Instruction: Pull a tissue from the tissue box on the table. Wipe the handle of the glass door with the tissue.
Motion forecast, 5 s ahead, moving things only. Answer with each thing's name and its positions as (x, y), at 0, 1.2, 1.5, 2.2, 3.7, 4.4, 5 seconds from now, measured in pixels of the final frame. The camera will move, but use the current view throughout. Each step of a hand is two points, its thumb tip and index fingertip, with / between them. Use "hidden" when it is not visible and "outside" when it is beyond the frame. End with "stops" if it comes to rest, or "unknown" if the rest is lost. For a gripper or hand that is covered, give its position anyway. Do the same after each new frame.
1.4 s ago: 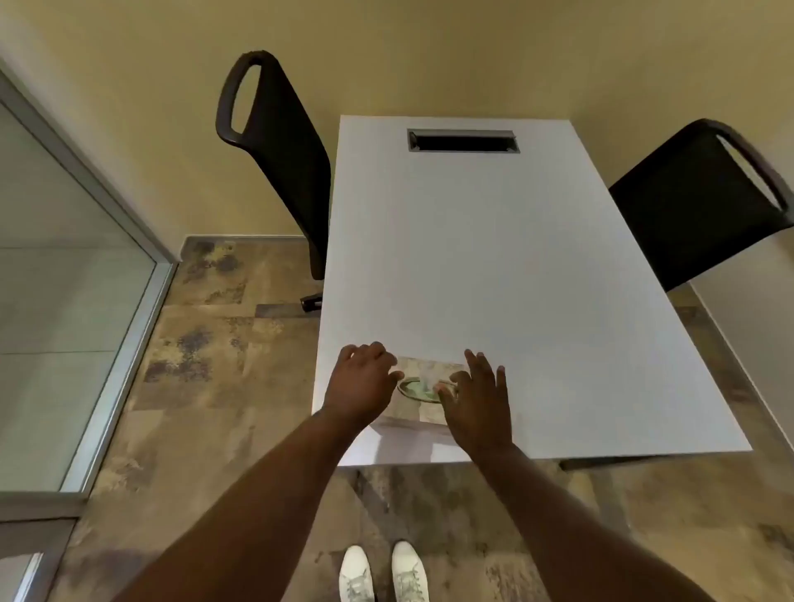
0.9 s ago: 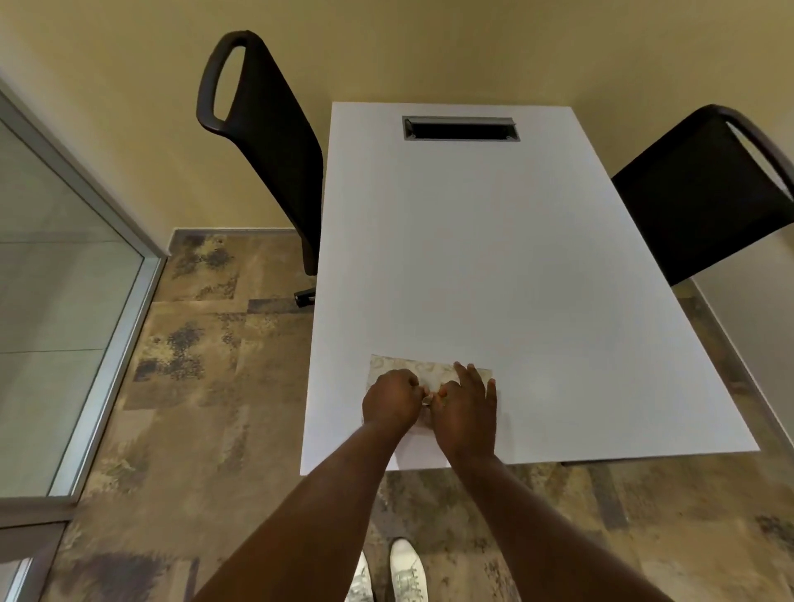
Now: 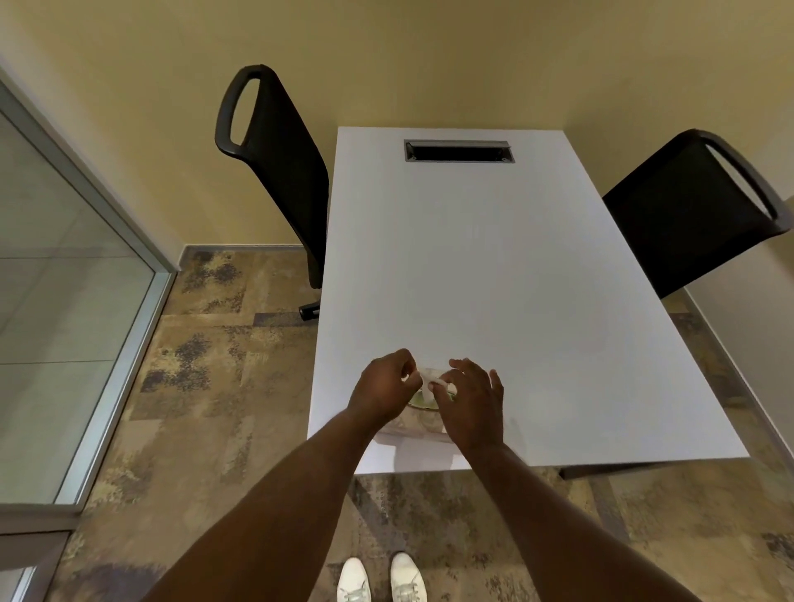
white paper tissue: (426, 379) (78, 373) outside hidden hidden outside outside
left hand: (417, 372)/(412, 375) (34, 356)/(33, 352) outside unknown
right hand: (435, 385)/(443, 380) (122, 359)/(113, 373) outside unknown

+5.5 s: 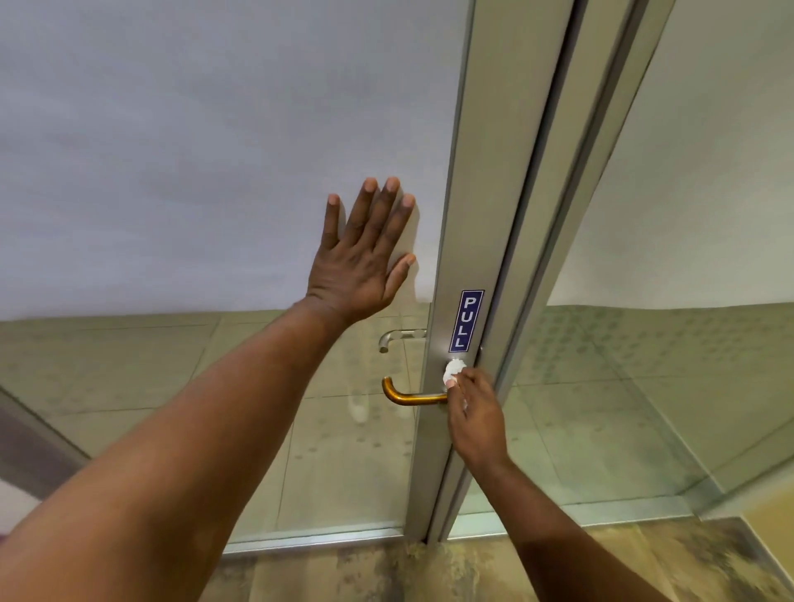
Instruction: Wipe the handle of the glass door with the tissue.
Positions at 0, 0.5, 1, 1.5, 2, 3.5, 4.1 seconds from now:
white paper tissue: (454, 371) (455, 391) (450, 389) (450, 374) (448, 394) (445, 401) (427, 405)
right hand: (453, 381)/(449, 377) (473, 378)/(460, 377) (471, 384)/(466, 377) (445, 372)/(455, 371) (463, 371)/(456, 373) (460, 419)/(454, 401) (441, 421)/(440, 395)

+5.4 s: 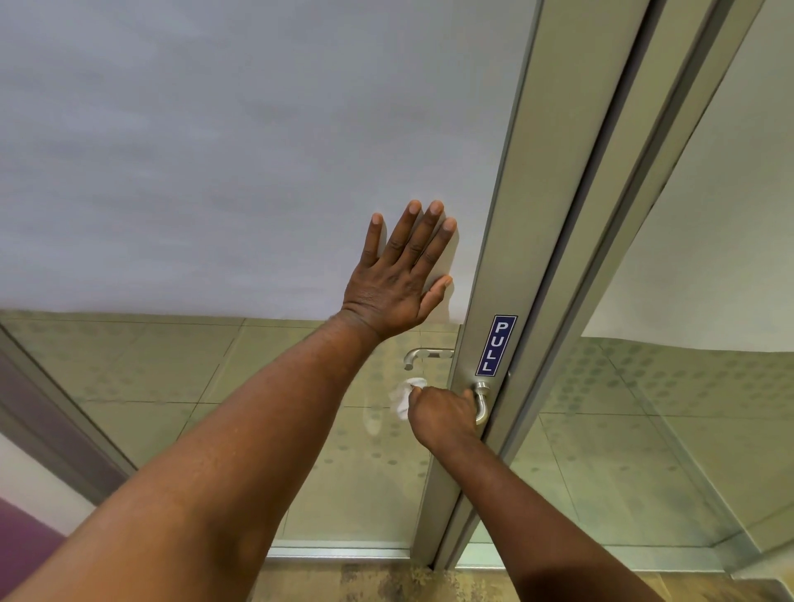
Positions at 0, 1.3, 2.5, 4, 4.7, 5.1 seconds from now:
white paper tissue: (409, 396) (494, 401) (467, 403) (458, 405) (460, 408) (507, 416)
right hand: (431, 407)/(424, 401) (490, 403)/(495, 411) (492, 420)/(486, 404) (488, 422)/(480, 404) (487, 429)/(479, 412) (511, 417)/(520, 404)

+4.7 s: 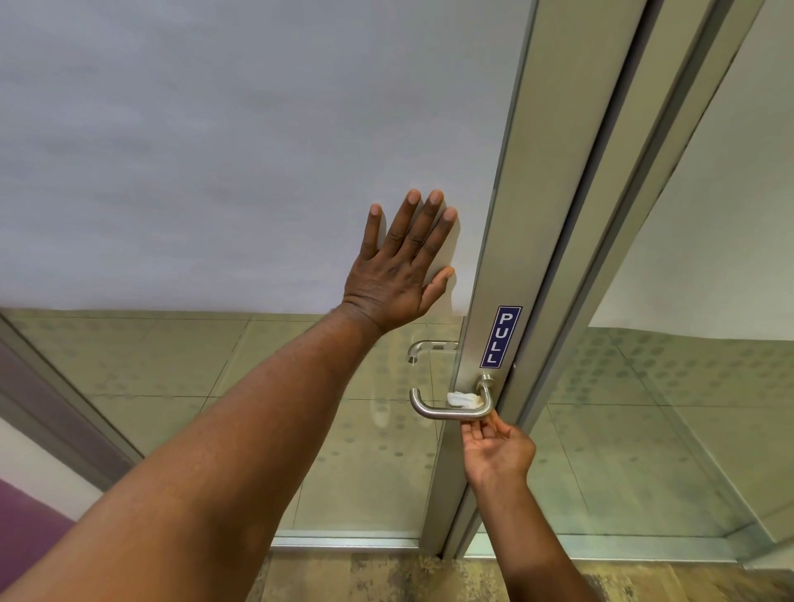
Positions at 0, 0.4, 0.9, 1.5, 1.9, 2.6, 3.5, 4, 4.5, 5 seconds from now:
white paper tissue: (465, 400) (513, 407) (506, 385) (481, 409) (439, 417) hidden (472, 376) (476, 377) (501, 382) (502, 395)
right hand: (493, 421)/(484, 404) (517, 409)/(525, 395) (504, 396)/(500, 381) (485, 425)/(473, 407) (453, 428)/(434, 419) (412, 415)/(396, 412) (480, 393)/(472, 382) (484, 391)/(479, 377) (496, 392)/(502, 379) (494, 407)/(502, 394)

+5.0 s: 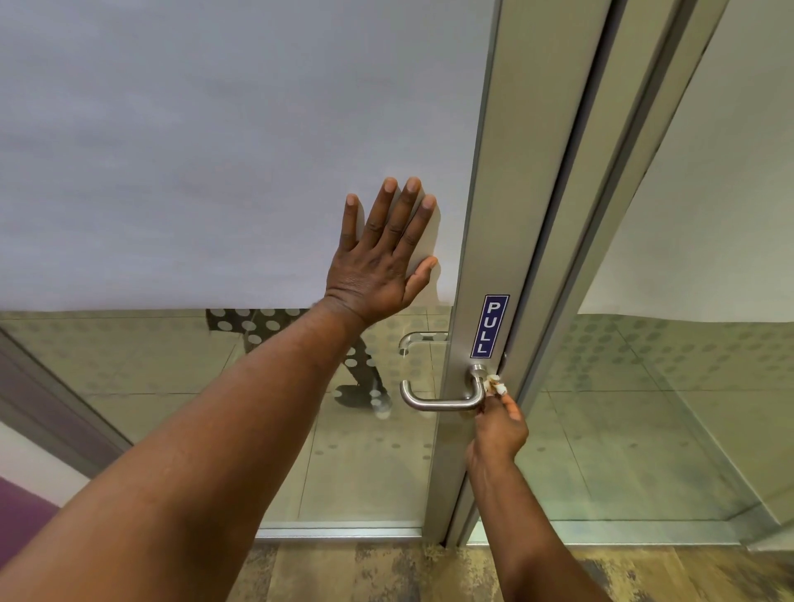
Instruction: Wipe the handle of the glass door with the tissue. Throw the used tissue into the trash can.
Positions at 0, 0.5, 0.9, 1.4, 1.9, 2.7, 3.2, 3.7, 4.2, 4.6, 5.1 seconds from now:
white paper tissue: (494, 385) (457, 391) (455, 383) (464, 396) (500, 382) (417, 424) (422, 391) (323, 429) (81, 536) outside outside
left hand: (429, 253)/(422, 191) (428, 253)/(419, 190) (428, 251)/(418, 189) (428, 252)/(418, 188) (431, 254)/(422, 190) (429, 256)/(422, 191) (403, 334)/(408, 337) (301, 429)/(305, 421) (41, 576)/(43, 568) outside outside
right hand: (486, 398)/(494, 385) (457, 404)/(460, 390) (464, 402)/(457, 383) (472, 421)/(468, 403) (505, 395)/(507, 382) (433, 432)/(417, 420) (435, 397)/(429, 386) (339, 425)/(334, 413) (70, 569)/(104, 507) outside outside

